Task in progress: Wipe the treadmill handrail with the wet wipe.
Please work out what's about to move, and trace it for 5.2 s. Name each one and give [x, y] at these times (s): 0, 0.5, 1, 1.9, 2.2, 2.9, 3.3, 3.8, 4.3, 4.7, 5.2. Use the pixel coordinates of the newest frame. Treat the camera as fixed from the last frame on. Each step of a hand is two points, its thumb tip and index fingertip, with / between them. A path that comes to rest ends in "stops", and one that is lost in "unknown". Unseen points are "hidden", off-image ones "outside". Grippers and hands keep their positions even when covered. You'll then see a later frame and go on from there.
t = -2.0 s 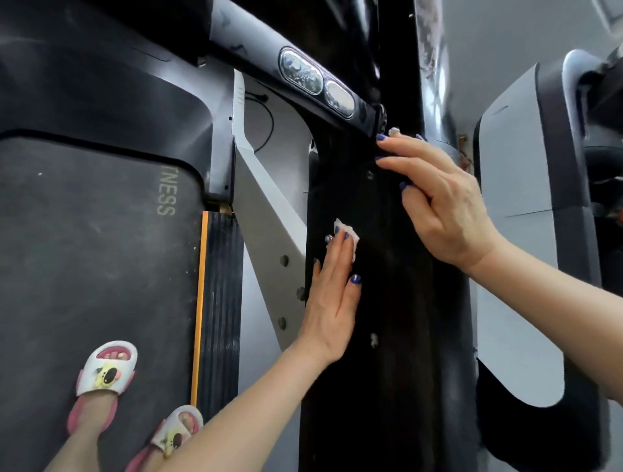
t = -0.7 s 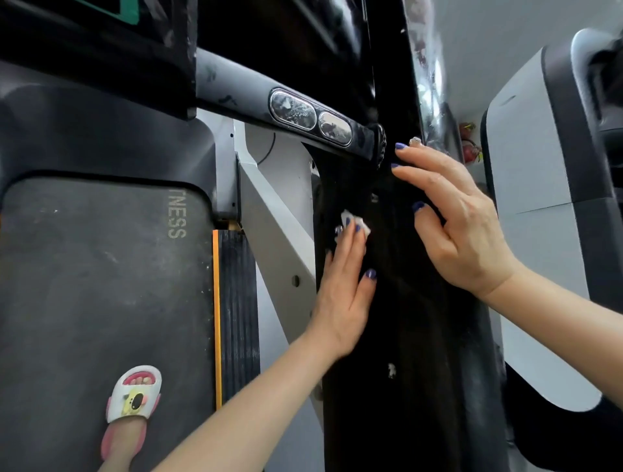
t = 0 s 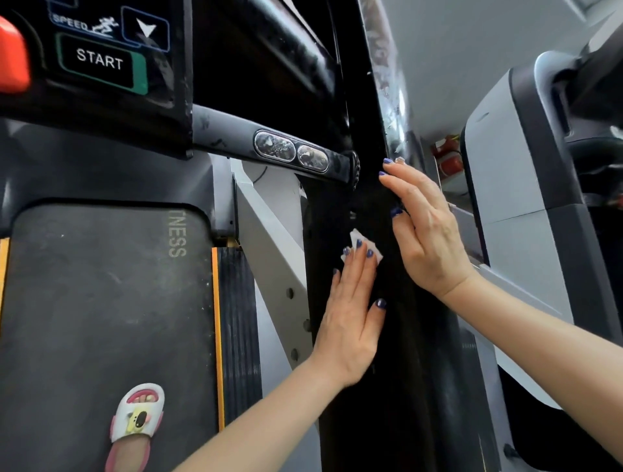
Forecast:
white wet wipe: [363, 246] [371, 234] [386, 233] [414, 364] [476, 425] outside outside outside outside outside outside
left hand: [381, 294]/[367, 248] [382, 282]/[377, 235] [381, 289]/[390, 238] [398, 400]/[417, 358] [435, 440]/[471, 401] outside outside outside outside outside outside
right hand: [402, 210]/[384, 176] [424, 219]/[412, 184] [426, 228]/[415, 194] [492, 357]/[486, 317] [551, 440]/[556, 396] outside outside outside outside outside outside

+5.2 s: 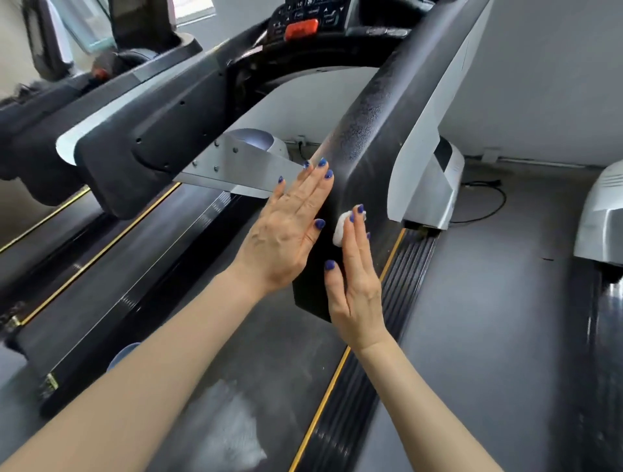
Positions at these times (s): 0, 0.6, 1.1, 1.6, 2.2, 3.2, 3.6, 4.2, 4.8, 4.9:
white wet wipe: [345, 227] [352, 238] [340, 259] [341, 275] [348, 296] [357, 255] [353, 272] [347, 272] [349, 244] [354, 200]
left hand: [315, 216]/[322, 174] [309, 231]/[310, 188] [307, 253]/[305, 208] [311, 254]/[302, 209] [326, 255]/[311, 214] [323, 258]/[316, 214] [329, 259]/[329, 213] [325, 256]/[337, 219] [330, 264]/[330, 226] [330, 257]/[325, 217]
right hand: [332, 256]/[349, 217] [358, 256]/[346, 233] [335, 298]/[332, 263] [343, 320]/[334, 278] [343, 336]/[342, 297] [344, 300]/[354, 255] [356, 314]/[345, 277] [364, 287]/[347, 277] [360, 267]/[344, 247] [360, 233]/[345, 199]

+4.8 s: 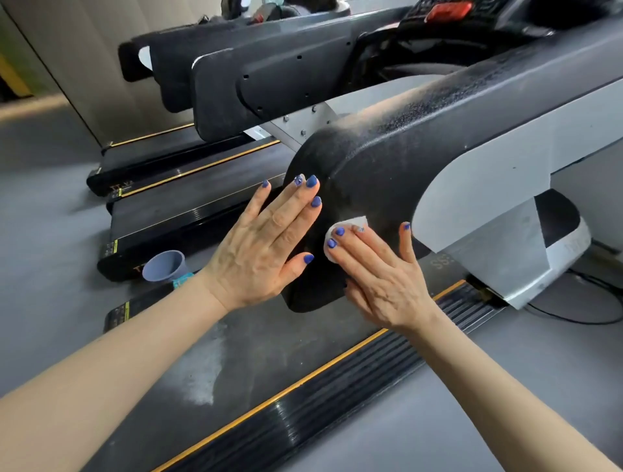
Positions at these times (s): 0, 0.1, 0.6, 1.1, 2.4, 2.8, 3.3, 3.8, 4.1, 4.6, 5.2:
white wet wipe: [344, 235] [367, 183] [369, 172] [423, 112] [404, 249] [415, 215] [450, 120] [480, 99] [470, 148] [490, 138] [457, 168]
left hand: [308, 243]/[314, 192] [310, 235]/[313, 180] [319, 215]/[322, 156] [329, 196]/[342, 140] [341, 185]/[375, 154] [333, 183]/[369, 146] [336, 189]/[373, 146] [353, 174]/[385, 123] [400, 150]/[411, 98] [403, 151]/[411, 97] [412, 152]/[434, 96]
right hand: [347, 268]/[332, 232] [357, 226]/[355, 177] [358, 205]/[353, 174] [371, 162]/[416, 114] [379, 284]/[389, 246] [381, 262]/[398, 216] [409, 176]/[430, 123] [446, 141]/[474, 97] [424, 196]/[463, 141] [446, 183]/[487, 133] [406, 201]/[459, 164]

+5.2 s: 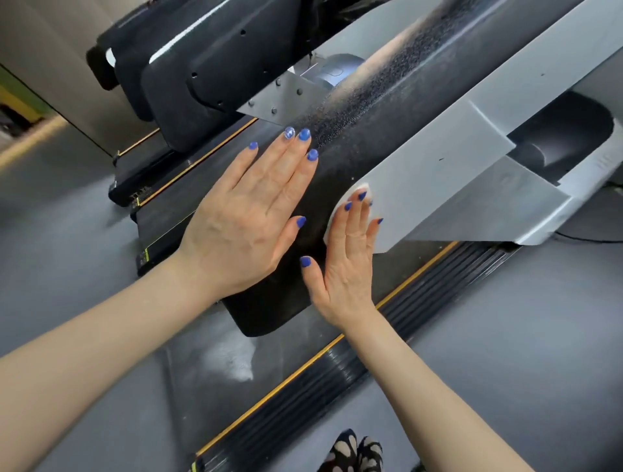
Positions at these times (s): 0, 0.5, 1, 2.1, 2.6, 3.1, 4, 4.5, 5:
white wet wipe: [354, 199] [375, 222] [419, 142] [459, 137] [461, 142] [397, 208] [419, 108] [400, 94] [465, 69]
left hand: [295, 201]/[300, 142] [326, 203]/[337, 137] [320, 188]/[330, 128] [351, 171]/[366, 112] [351, 172]/[366, 111] [350, 172]/[366, 114] [349, 171]/[354, 97] [343, 169]/[334, 94] [372, 163]/[368, 94]
right hand: [310, 242]/[354, 195] [339, 257]/[375, 219] [379, 182]/[417, 141] [410, 172]/[446, 142] [417, 177]/[451, 144] [375, 249]/[383, 207] [394, 173]/[414, 109] [405, 145]/[380, 96] [493, 64]/[481, 66]

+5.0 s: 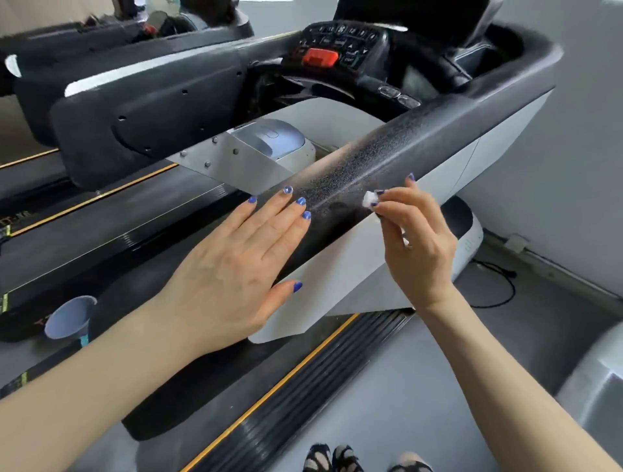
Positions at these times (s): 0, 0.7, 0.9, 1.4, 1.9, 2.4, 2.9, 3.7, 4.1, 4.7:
white wet wipe: [371, 200] [367, 208] [376, 214] [391, 224] [394, 239] [379, 257] [377, 234] [406, 146] [397, 212] [384, 228]
left hand: [295, 269]/[296, 209] [333, 225]/[346, 177] [332, 226]/[349, 177] [342, 232]/[361, 189] [345, 238]/[365, 194] [346, 239]/[368, 195] [345, 231]/[365, 184] [341, 225]/[344, 167] [345, 226]/[348, 168] [375, 203]/[384, 151]
right hand: [389, 201]/[381, 200] [340, 245]/[364, 213] [352, 248]/[377, 219] [358, 253]/[384, 228] [359, 274]/[386, 241] [388, 291]/[381, 256] [365, 276]/[380, 233] [387, 189]/[402, 157] [383, 258]/[392, 214] [376, 271]/[382, 226]

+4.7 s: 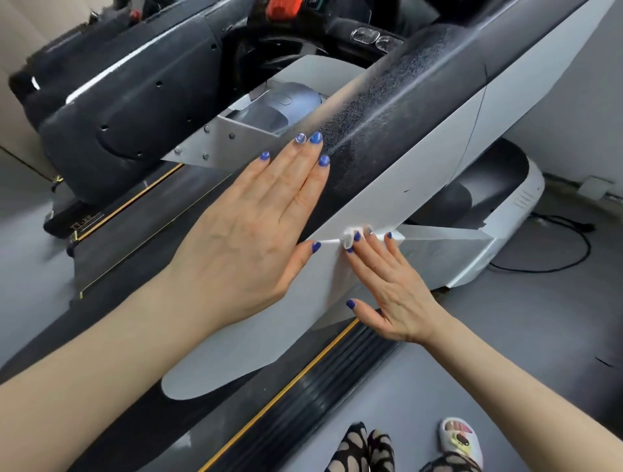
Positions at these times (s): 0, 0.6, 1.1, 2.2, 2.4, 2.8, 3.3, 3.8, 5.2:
white wet wipe: [352, 236] [431, 153] [391, 200] [412, 188] [403, 221] [415, 210] [421, 185] [456, 72] [434, 67]
left hand: [306, 226]/[308, 152] [318, 220]/[316, 145] [320, 224]/[318, 145] [356, 205]/[369, 144] [356, 205]/[370, 144] [353, 207]/[368, 143] [352, 203]/[366, 141] [343, 185]/[343, 118] [374, 148]/[371, 88]
right hand: [348, 292]/[347, 237] [394, 209]/[424, 164] [367, 254]/[387, 201] [411, 236]/[407, 187] [430, 237]/[402, 214] [440, 213]/[412, 209] [438, 202]/[416, 179] [450, 135]/[460, 79] [415, 143]/[434, 83]

